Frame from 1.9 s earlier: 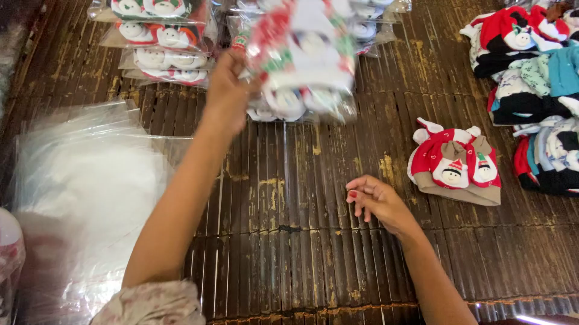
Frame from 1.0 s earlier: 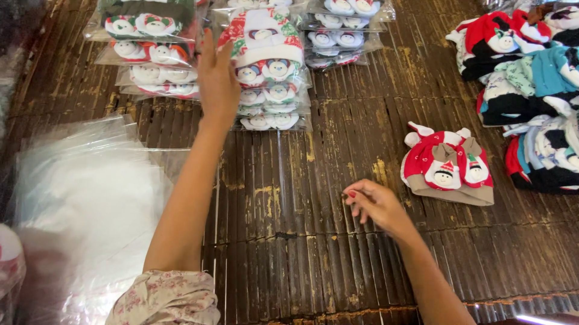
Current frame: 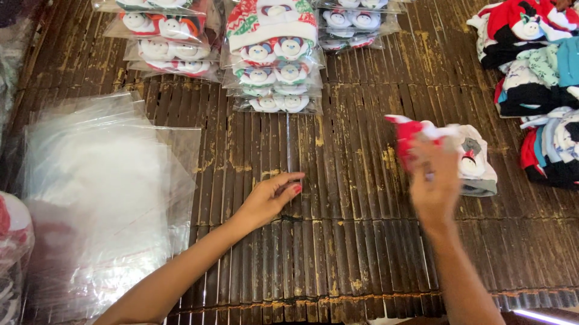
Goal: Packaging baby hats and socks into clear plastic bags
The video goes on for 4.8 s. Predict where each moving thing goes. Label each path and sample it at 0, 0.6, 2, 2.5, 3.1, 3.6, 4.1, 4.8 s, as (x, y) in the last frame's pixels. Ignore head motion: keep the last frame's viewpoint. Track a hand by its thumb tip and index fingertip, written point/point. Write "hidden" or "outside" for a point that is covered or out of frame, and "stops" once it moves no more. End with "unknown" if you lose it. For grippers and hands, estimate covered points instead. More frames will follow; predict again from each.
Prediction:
red and white baby hat: (423, 146) (313, 191) (317, 188) (316, 188) stops
baby sock with red-hatted snowman: (387, 176) (305, 203) (305, 203) (300, 201) (300, 200) (301, 204) (302, 211) (301, 217)
baby sock with green-hatted snowman: (419, 165) (334, 179) (373, 181) stops
left hand: (297, 191)/(304, 177) (299, 189)/(298, 156) (280, 181)/(289, 154) (283, 177)/(293, 159) (280, 180)/(295, 164) (283, 182)/(294, 163) (284, 183)/(293, 163) (286, 183)/(298, 164)
right hand: (422, 153)/(412, 140) (325, 198)/(313, 194) (384, 165)/(379, 160) (328, 219)/(314, 206) (321, 209)/(312, 207) (330, 213)/(312, 199) (327, 216)/(315, 217) (338, 181)/(343, 172)

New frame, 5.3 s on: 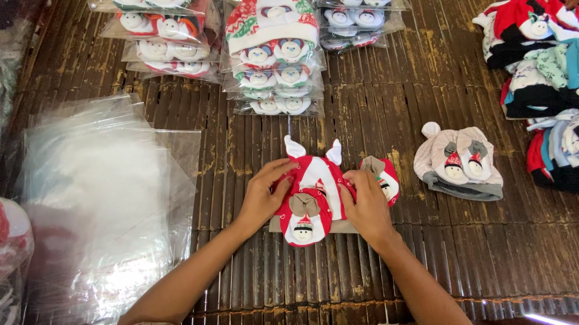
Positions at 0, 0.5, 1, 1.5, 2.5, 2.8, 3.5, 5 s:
red and white baby hat: (315, 191) (315, 188) (315, 187) (318, 189) (314, 184) (314, 184) (314, 183) (310, 174)
baby sock with red-hatted snowman: (303, 219) (303, 217) (303, 215) (302, 217) (300, 209) (300, 209) (302, 205) (323, 181)
left hand: (288, 181)/(299, 164) (281, 179)/(296, 171) (282, 177)/(294, 169) (285, 185)/(302, 175) (280, 178)/(294, 164) (282, 178)/(294, 164) (284, 177)/(293, 160) (306, 212)/(303, 196)
right hand: (341, 185)/(346, 178) (312, 207)/(315, 185) (311, 208)/(313, 184) (300, 236)/(304, 208) (310, 214)/(304, 202) (298, 233)/(300, 201) (308, 219)/(307, 208) (333, 198)/(321, 179)

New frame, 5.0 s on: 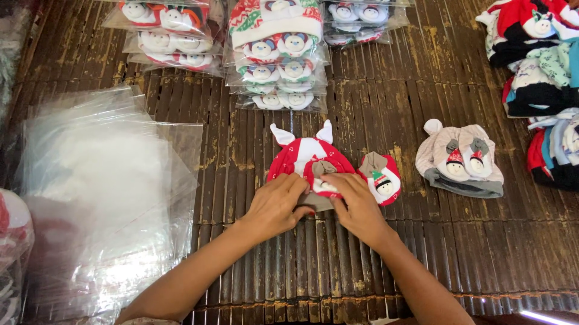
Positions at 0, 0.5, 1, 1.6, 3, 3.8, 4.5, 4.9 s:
baby sock with red-hatted snowman: (324, 178) (316, 191) (307, 204) (308, 214) (306, 212) (310, 210) stops
left hand: (306, 209)/(304, 193) (297, 187)/(301, 185) (302, 180)/(309, 176) (300, 184)/(307, 174) (302, 193)/(312, 185) (295, 203)/(312, 187) (300, 205)/(309, 199) (311, 210)/(309, 207)
right hand: (334, 196)/(322, 176) (358, 177)/(354, 167) (313, 206)/(307, 202) (301, 224)/(301, 209) (315, 219)/(320, 223) (322, 199)/(323, 199) stops

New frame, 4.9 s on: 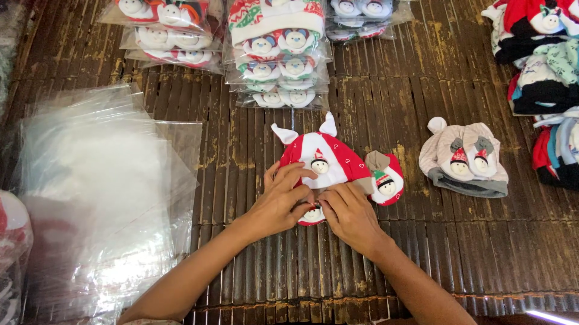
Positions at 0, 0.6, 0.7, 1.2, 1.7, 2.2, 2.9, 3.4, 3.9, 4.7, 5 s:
baby sock with green-hatted snowman: (385, 178) (385, 178) (382, 175) (388, 162) (355, 180) (349, 171) (343, 193) (340, 205) stops
left hand: (311, 209)/(309, 205) (301, 199)/(308, 197) (300, 197)/(307, 196) (322, 192)/(325, 188) (323, 191)/(330, 185) (326, 184)/(328, 181) (337, 187)/(334, 184) (325, 198)/(330, 184) (322, 202)/(331, 182) (322, 203)/(326, 187) (319, 196)/(321, 194)
right hand: (322, 201)/(321, 199) (367, 178)/(364, 176) (378, 182)/(383, 174) (401, 169)/(386, 167) (349, 203)/(345, 170) (363, 183)/(352, 167) (335, 203)/(329, 191) (361, 203)/(346, 199) (344, 205)/(350, 193) (341, 208)/(340, 201) (346, 200)/(342, 195)

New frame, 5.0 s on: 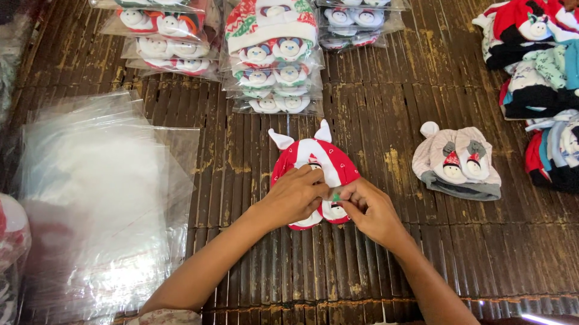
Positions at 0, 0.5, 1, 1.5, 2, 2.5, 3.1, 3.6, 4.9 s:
baby sock with green-hatted snowman: (336, 209) (337, 208) (338, 208) (336, 207) (337, 207) (340, 208) (333, 217) stops
left hand: (317, 199)/(319, 197) (303, 215)/(308, 210) (301, 210)/(310, 201) (300, 206)/(300, 201) (295, 188)/(299, 182) (290, 168)/(286, 155) (285, 179)/(291, 155) (294, 194)/(299, 152) (322, 201)/(319, 160)
right hand: (344, 203)/(341, 198) (343, 197)/(339, 191) (343, 196)/(338, 191) (342, 195)/(336, 191) (341, 194)/(339, 191) (354, 182)/(352, 176) (350, 197)/(345, 191) (346, 190)/(341, 175) (331, 160)/(333, 150)

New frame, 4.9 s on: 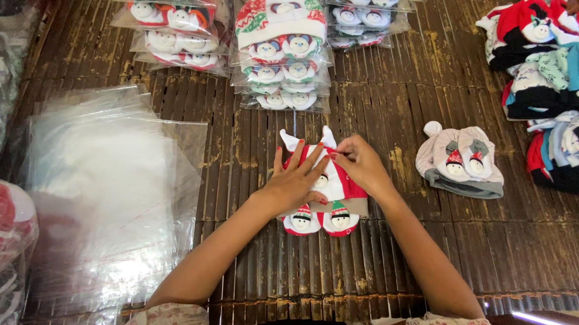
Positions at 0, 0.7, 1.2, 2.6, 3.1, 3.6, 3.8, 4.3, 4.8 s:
clear plastic bag: (117, 209) (117, 209) (117, 209) (117, 209) (112, 200) (113, 191) (114, 187) (99, 179) (113, 189)
left hand: (327, 200)/(324, 159) (325, 200)/(321, 165) (306, 158)/(306, 138) (273, 181)/(278, 166) (134, 200)/(135, 199) (122, 188)/(114, 172) (113, 181)/(97, 160) (108, 182)/(100, 184) (122, 193)/(120, 183)
right hand: (336, 159)/(338, 149) (344, 164)/(336, 160) (328, 195)/(325, 179) (334, 193)/(325, 185) stops

